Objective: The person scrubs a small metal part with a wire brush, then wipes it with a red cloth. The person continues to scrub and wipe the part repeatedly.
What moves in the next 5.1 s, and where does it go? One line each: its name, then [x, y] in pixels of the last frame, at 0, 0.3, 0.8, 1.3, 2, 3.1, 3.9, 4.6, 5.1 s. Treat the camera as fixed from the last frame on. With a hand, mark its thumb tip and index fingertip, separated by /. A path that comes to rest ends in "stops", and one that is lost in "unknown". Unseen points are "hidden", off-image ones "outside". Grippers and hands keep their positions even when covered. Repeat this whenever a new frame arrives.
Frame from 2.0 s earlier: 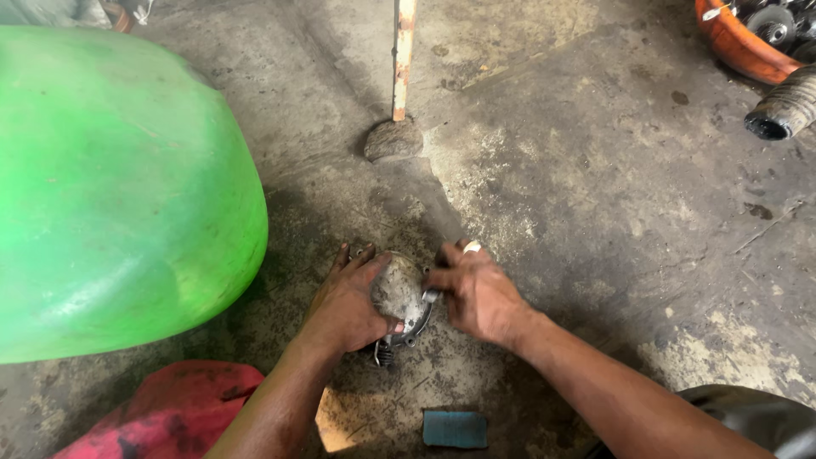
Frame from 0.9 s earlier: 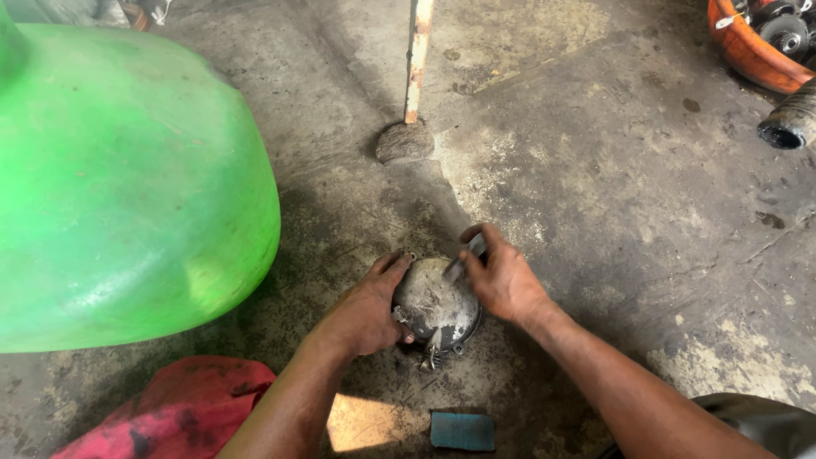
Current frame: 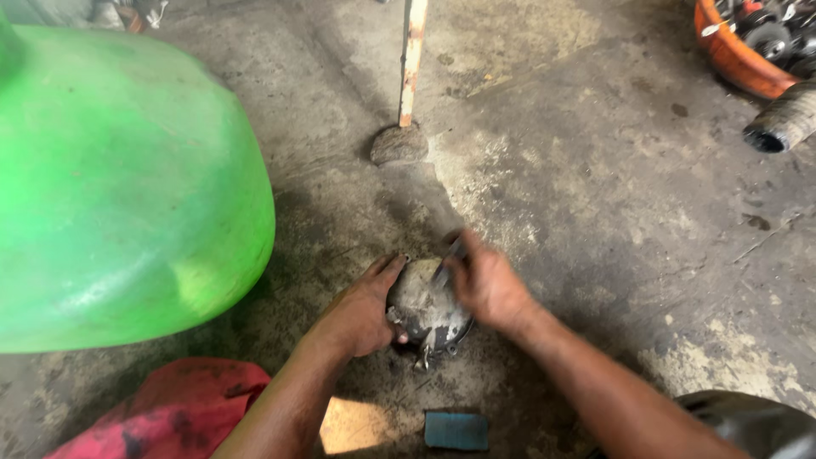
small grey scrubbing tool: [449, 261] [452, 255] [451, 253] [459, 251] [464, 260] [455, 262] [458, 264] [455, 268] [445, 279]
left hand: [404, 341]/[398, 254] [406, 344]/[395, 254] [406, 340]/[400, 251] [405, 343]/[399, 254] [407, 301]/[400, 239] [400, 347]/[413, 262] stops
right hand: [454, 268]/[447, 255] [454, 269]/[448, 260] [452, 258]/[448, 241] [462, 261]/[459, 239] [468, 261]/[463, 243] [446, 278]/[448, 249] [459, 278]/[463, 248] [455, 289]/[457, 257] [435, 293]/[442, 263]

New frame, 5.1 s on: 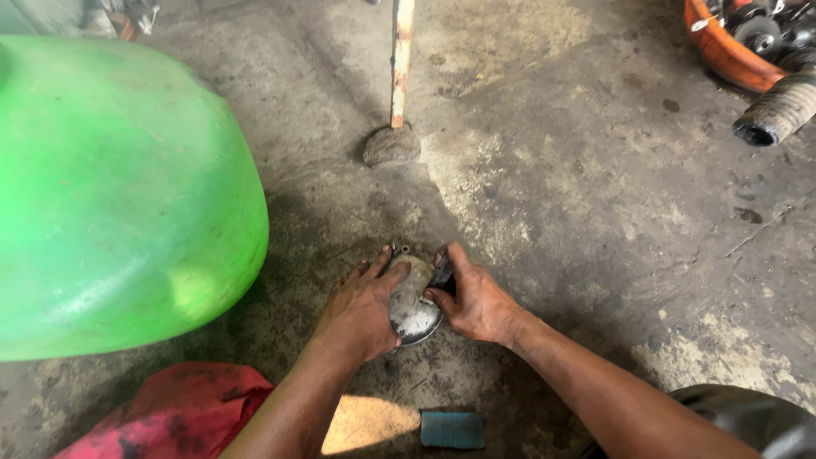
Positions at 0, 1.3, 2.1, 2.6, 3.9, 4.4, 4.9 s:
round grey metal engine cover: [409, 298] [404, 286] [413, 270] [403, 278] [424, 260] stops
small grey scrubbing tool: [439, 278] [460, 250] [454, 267] [490, 217] [454, 245] [457, 234] [459, 232]
left hand: [391, 346]/[404, 263] [415, 343]/[366, 246] [441, 314]/[424, 209] [410, 245]/[397, 253] [410, 251]/[415, 250] stops
right hand: [429, 292]/[435, 262] [472, 234]/[463, 237] [444, 286]/[437, 271] [498, 227]/[493, 213] [455, 248]/[443, 244] [459, 239]/[450, 232] [457, 243]/[447, 234]

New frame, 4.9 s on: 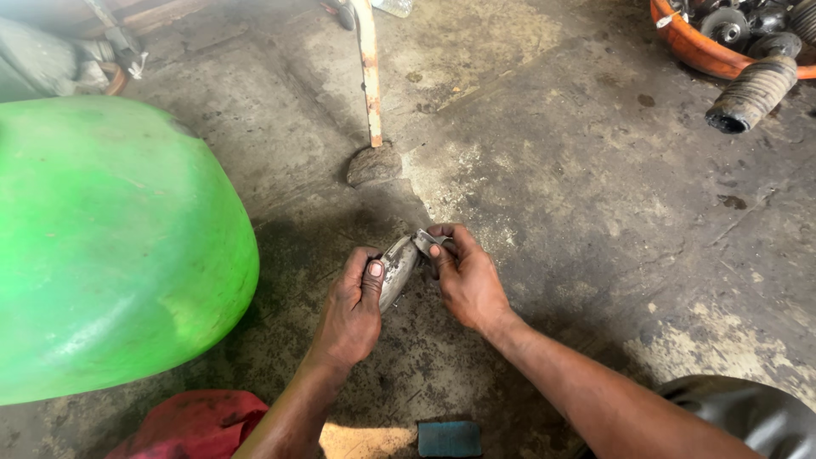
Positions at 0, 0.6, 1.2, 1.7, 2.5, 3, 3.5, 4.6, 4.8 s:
small grey scrubbing tool: [431, 244] [438, 249] [438, 252] [439, 249] [427, 248] [428, 258] [423, 262] [436, 244] [417, 262]
left hand: [378, 262]/[387, 266] [391, 268]/[395, 269] [386, 263]/[393, 268] [394, 271]/[401, 270] [383, 258]/[386, 254] [382, 259]/[389, 259] [388, 263]/[391, 257] stops
right hand: [430, 255]/[421, 247] [433, 257]/[429, 257] [425, 250]/[426, 255] [430, 255]/[431, 252] [417, 264]/[416, 265] [421, 262]/[421, 268] [417, 264]/[420, 266] [424, 251]/[426, 259] [417, 263]/[418, 267]

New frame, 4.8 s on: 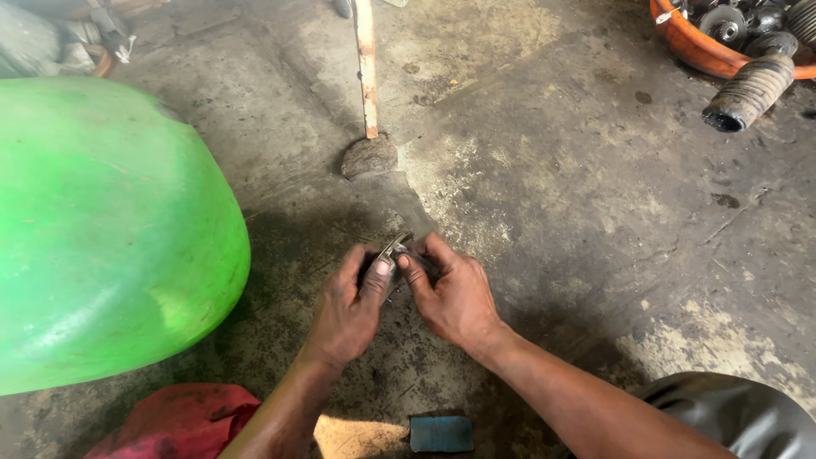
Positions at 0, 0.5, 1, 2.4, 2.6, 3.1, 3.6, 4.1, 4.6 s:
round grey metal engine cover: [391, 259] [404, 270] [400, 269] stops
small grey scrubbing tool: [414, 256] [434, 234] [426, 234] [413, 252] [409, 263] [409, 260] [409, 257] [435, 240] [432, 246]
left hand: [387, 260]/[389, 269] [401, 280]/[394, 293] [406, 277]/[403, 287] [392, 269]/[399, 272] [392, 268]/[396, 276] [399, 272]/[404, 274] [395, 271]/[400, 271] [386, 266]/[399, 261] [378, 257]/[394, 255]
right hand: [414, 257]/[416, 261] [441, 230]/[433, 237] [428, 243]/[418, 235] [421, 257]/[411, 240] [419, 266]/[407, 251] [414, 262]/[404, 250] [407, 258]/[394, 253] [426, 248]/[417, 237] [419, 258]/[415, 259]

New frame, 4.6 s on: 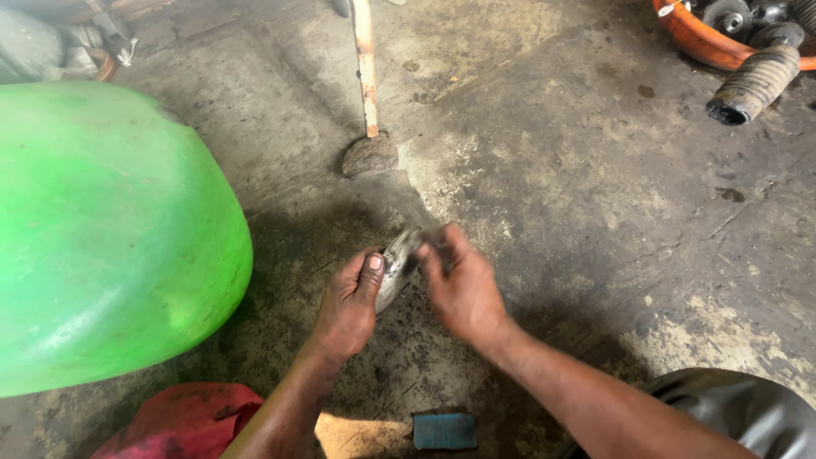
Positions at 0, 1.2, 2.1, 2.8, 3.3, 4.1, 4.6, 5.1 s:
round grey metal engine cover: [394, 268] [391, 266] [394, 264] [391, 253] [395, 251] [404, 254] [404, 249] [397, 253]
small grey scrubbing tool: [430, 245] [420, 249] [426, 239] [443, 256] [425, 248] [433, 238] [444, 226] [430, 248]
left hand: [376, 256]/[392, 254] [375, 250]/[391, 247] [378, 249]/[397, 250] [388, 252]/[386, 229] [392, 269]/[389, 224] [395, 272]/[395, 224] [388, 275]/[389, 226] [398, 264]/[394, 224]
right hand: [417, 256]/[413, 258] [418, 261]/[418, 265] [418, 244]/[420, 248] [414, 244]/[413, 235] [409, 258]/[418, 252] [422, 243]/[430, 254] [437, 230]/[444, 221] [424, 239]/[427, 229]

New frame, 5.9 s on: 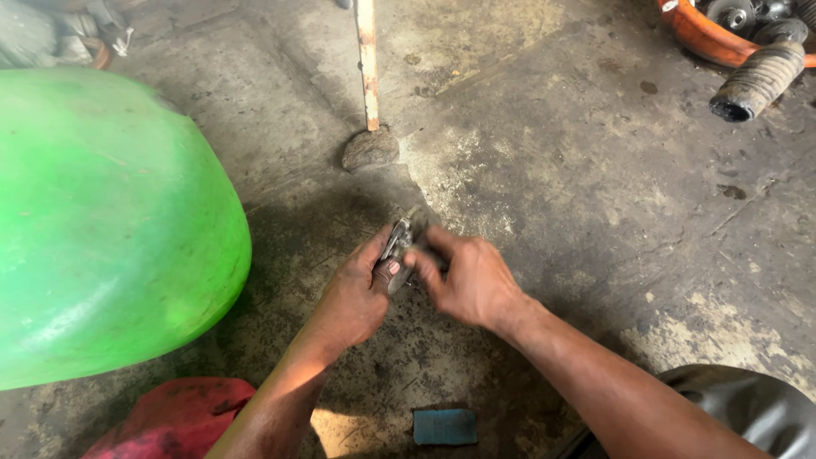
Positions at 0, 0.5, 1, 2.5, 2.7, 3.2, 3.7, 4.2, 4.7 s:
small grey scrubbing tool: [425, 247] [431, 236] [427, 247] [428, 241] [427, 243] [425, 254] [449, 235] [433, 238] [432, 233]
right hand: [413, 258]/[422, 253] [418, 246]/[425, 241] [414, 254]/[425, 249] [420, 255]/[427, 263] [423, 257]/[423, 264] [420, 259]/[429, 262] [433, 232]/[451, 220] [424, 237]/[437, 224] [426, 243]/[437, 232]

